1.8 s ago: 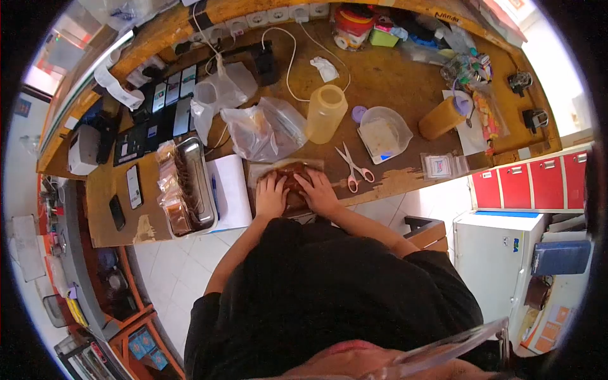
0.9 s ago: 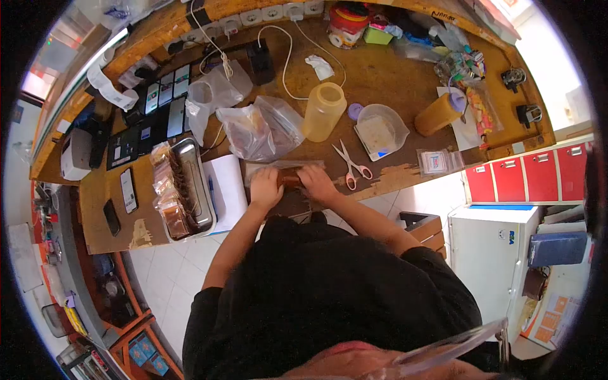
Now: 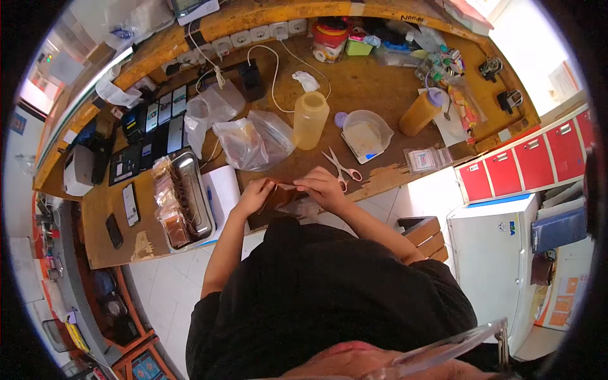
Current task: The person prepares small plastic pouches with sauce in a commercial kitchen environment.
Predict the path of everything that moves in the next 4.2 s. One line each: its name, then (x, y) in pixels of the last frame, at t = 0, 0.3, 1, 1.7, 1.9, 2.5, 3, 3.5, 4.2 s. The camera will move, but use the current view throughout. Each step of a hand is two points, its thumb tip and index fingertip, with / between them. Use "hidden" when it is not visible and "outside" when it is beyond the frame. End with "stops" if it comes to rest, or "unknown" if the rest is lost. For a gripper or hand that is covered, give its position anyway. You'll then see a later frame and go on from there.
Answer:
plastic pouch of orange-brown sauce: (283, 194) (284, 196) (291, 191) (236, 177) (225, 154) (223, 135) (226, 136) (224, 137) (241, 200)
pink-handled scissors: (340, 169) (340, 169) (344, 176) (258, 138) (232, 123) (211, 104) (210, 101) (220, 100) (295, 178)
left hand: (273, 187)/(273, 185) (288, 192)/(288, 182) (273, 185)/(275, 191) (206, 162)/(215, 172) (198, 147)/(205, 153) (195, 121)/(201, 129) (199, 118)/(205, 125) (199, 122)/(204, 128) (207, 190)/(211, 194)
right hand: (302, 191)/(298, 183) (288, 187)/(288, 184) (348, 187)/(352, 181) (269, 156)/(260, 135) (242, 144)/(233, 120) (210, 112)/(217, 103) (206, 110)/(217, 101) (213, 108)/(227, 102) (305, 185)/(310, 176)

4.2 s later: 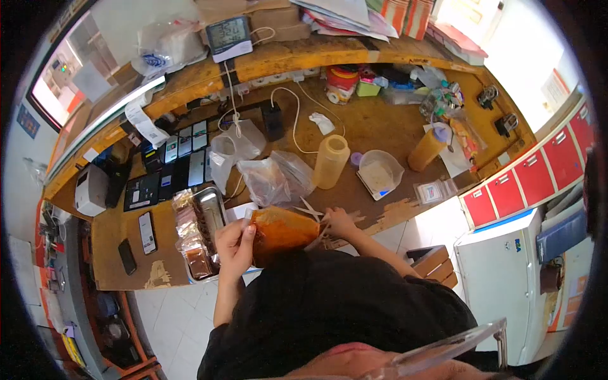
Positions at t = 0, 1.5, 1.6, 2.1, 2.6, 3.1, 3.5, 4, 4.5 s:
plastic pouch of orange-brown sauce: (282, 234) (379, 164) (380, 163) (381, 161) (381, 158) (380, 152) (379, 147) (375, 139) (370, 132)
left hand: (251, 224)/(253, 228) (355, 156)/(358, 154) (356, 156)/(360, 153) (353, 155)/(361, 152) (354, 156)/(364, 154) (352, 152)/(369, 149) (351, 148)/(370, 145) (345, 144)/(369, 139) (339, 139)/(365, 134)
right hand: (326, 222)/(330, 213) (390, 144)/(397, 140) (388, 144)/(396, 139) (385, 139)/(392, 136) (381, 133)/(389, 134) (374, 123)/(384, 121) (368, 114)/(380, 112) (352, 106)/(363, 99) (338, 105)/(345, 92)

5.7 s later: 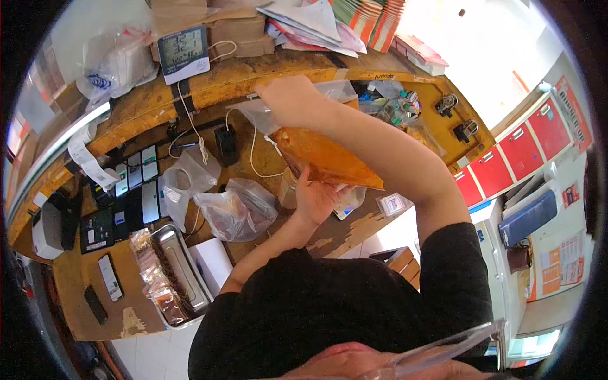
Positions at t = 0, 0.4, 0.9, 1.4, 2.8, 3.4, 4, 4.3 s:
plastic pouch of orange-brown sauce: (321, 155) (326, 154) (325, 156) (327, 147) (314, 130) (312, 130) (318, 129) (317, 127)
left hand: (307, 164)/(333, 156) (307, 165)/(329, 156) (295, 161)/(245, 151) (246, 131)/(246, 123) (247, 124)/(247, 123) (248, 125)/(248, 125) (254, 118)/(254, 118) (252, 117)/(252, 118)
right hand: (275, 111)/(269, 97) (311, 132)/(298, 91) (321, 112)/(301, 105) (366, 165)/(404, 153) (316, 153)/(319, 138) (313, 154)/(317, 140) (319, 154)/(321, 141) (319, 153)/(321, 139)

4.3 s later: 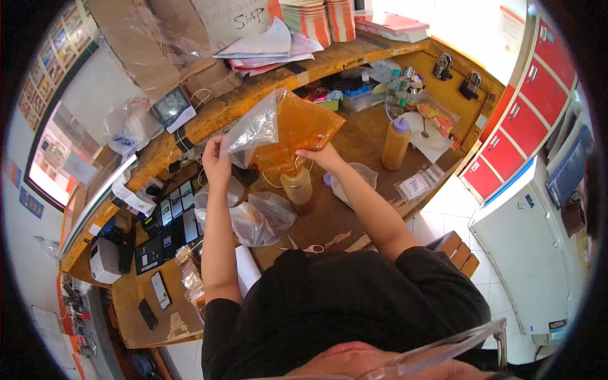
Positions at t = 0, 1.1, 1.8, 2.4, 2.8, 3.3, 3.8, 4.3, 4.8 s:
left hand: (226, 140)/(227, 140) (224, 155)/(224, 152) (224, 150)/(224, 148) (225, 145)/(227, 145) (226, 146)/(227, 144) (222, 147)/(223, 145) (220, 149)/(222, 146) (217, 156)/(218, 153) (216, 155)/(216, 153)
right hand: (297, 153)/(300, 140) (315, 136)/(313, 132) (310, 144)/(309, 133) (294, 163)/(296, 146) (293, 163)/(295, 154) (291, 155)/(296, 147) (290, 158)/(294, 143) stops

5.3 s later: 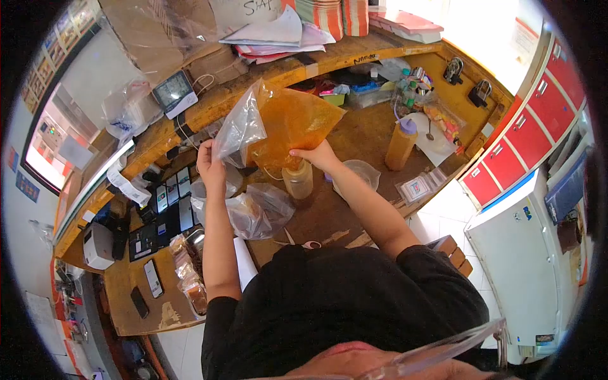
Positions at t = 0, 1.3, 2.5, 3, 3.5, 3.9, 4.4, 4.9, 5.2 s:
plastic pouch of orange-brown sauce: (281, 124) (294, 146) (294, 150) (286, 147) (226, 178) (168, 185) (212, 183) (197, 199) (204, 214)
left hand: (218, 145)/(218, 142) (291, 187)/(293, 165) (270, 146)/(282, 134) (256, 140)/(272, 128) (216, 182)/(215, 172) (169, 194)/(164, 185) (220, 191)/(220, 187) (223, 226)/(229, 217) (222, 219)/(210, 200)
right hand: (292, 153)/(296, 137) (313, 156)/(297, 138) (311, 150)/(294, 143) (304, 144)/(288, 135) (237, 206)/(222, 190) (249, 227)/(239, 223) (295, 238)/(288, 233) (238, 211)/(226, 184) (247, 223)/(241, 208)

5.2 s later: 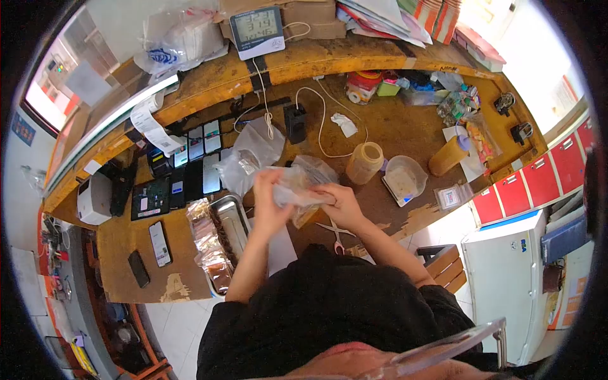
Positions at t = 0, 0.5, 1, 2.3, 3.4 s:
plastic pouch of orange-brown sauce: (300, 196) (312, 170) (289, 221) (271, 169) (317, 131)
translucent yellow squeeze bottle: (363, 164) (363, 164) (363, 164) (363, 164) (366, 176)
small translucent plastic bag: (251, 154) (256, 147) (254, 221) (287, 174) (326, 136)
left hand: (290, 196)/(281, 172) (241, 171)/(247, 165) (262, 245)/(266, 243) (227, 184)/(230, 181) (375, 177)/(352, 159)
right hand: (318, 205)/(314, 188) (332, 171)/(331, 161) (303, 198)/(297, 185) (393, 223)/(388, 217) (388, 164)/(371, 153)

